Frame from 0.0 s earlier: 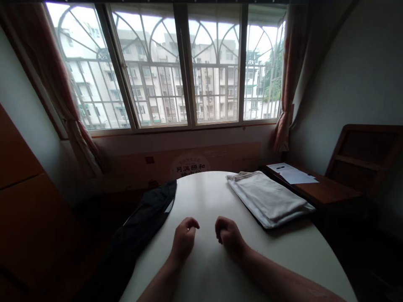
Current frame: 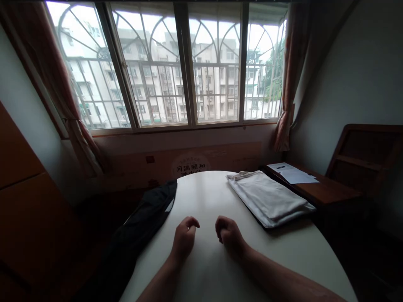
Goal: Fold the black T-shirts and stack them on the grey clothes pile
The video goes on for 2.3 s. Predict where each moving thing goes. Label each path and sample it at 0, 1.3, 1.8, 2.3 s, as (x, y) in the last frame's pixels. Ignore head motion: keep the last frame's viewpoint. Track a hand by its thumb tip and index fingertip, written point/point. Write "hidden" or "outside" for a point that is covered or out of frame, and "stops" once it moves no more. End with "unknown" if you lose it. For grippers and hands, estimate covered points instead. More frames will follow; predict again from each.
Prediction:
black Nike T-shirt: (140, 228) (212, 262) (242, 266) (234, 259)
left hand: (193, 227)/(199, 227) (194, 244)/(188, 236) outside (208, 247)/(210, 241)
right hand: (223, 237)/(217, 234) (226, 210)/(221, 208) (236, 215)/(230, 206) (233, 209)/(239, 204)

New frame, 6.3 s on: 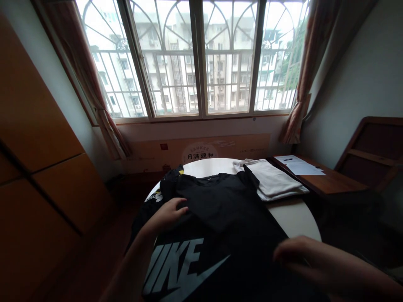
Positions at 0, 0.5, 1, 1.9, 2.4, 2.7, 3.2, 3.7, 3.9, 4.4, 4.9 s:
black Nike T-shirt: (217, 235) (209, 223) (208, 211) (209, 211) (210, 210) (210, 212) stops
left hand: (188, 209)/(189, 202) (203, 185)/(195, 179) (204, 176)/(197, 172) (204, 183)/(199, 179) (203, 183)/(201, 179) (199, 181)/(200, 178) (204, 185)/(201, 180) (206, 184)/(200, 180) (204, 185)/(199, 181) (175, 170)/(170, 172) (174, 166)/(171, 168)

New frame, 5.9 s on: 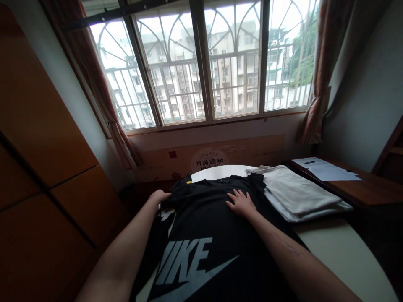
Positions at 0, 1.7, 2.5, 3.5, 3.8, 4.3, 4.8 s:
black Nike T-shirt: hidden (230, 238) (220, 236) stops

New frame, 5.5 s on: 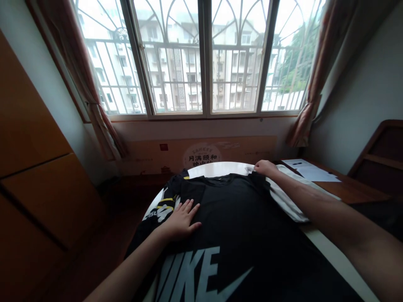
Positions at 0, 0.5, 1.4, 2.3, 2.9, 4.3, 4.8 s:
black Nike T-shirt: (230, 239) (233, 233) (238, 225) (239, 226) (238, 226) (225, 235) (223, 231)
left hand: (201, 224)/(199, 205) (202, 224)/(199, 203) (256, 174)/(257, 171) (254, 168)/(252, 168) (253, 173)/(250, 172) (190, 189)/(192, 186) (183, 176)/(186, 168)

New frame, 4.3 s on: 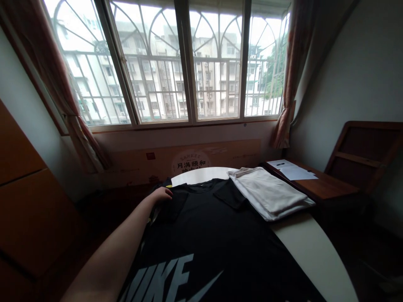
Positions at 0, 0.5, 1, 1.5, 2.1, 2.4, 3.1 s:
black Nike T-shirt: (207, 243) (205, 239) (198, 237) (199, 241) (196, 238) (197, 238) (198, 268)
left hand: (171, 199)/(173, 196) (164, 187)/(168, 178) (168, 197)/(169, 187) (212, 210)/(207, 199) (213, 208)/(208, 199) (213, 209)/(208, 199) (215, 210)/(211, 207)

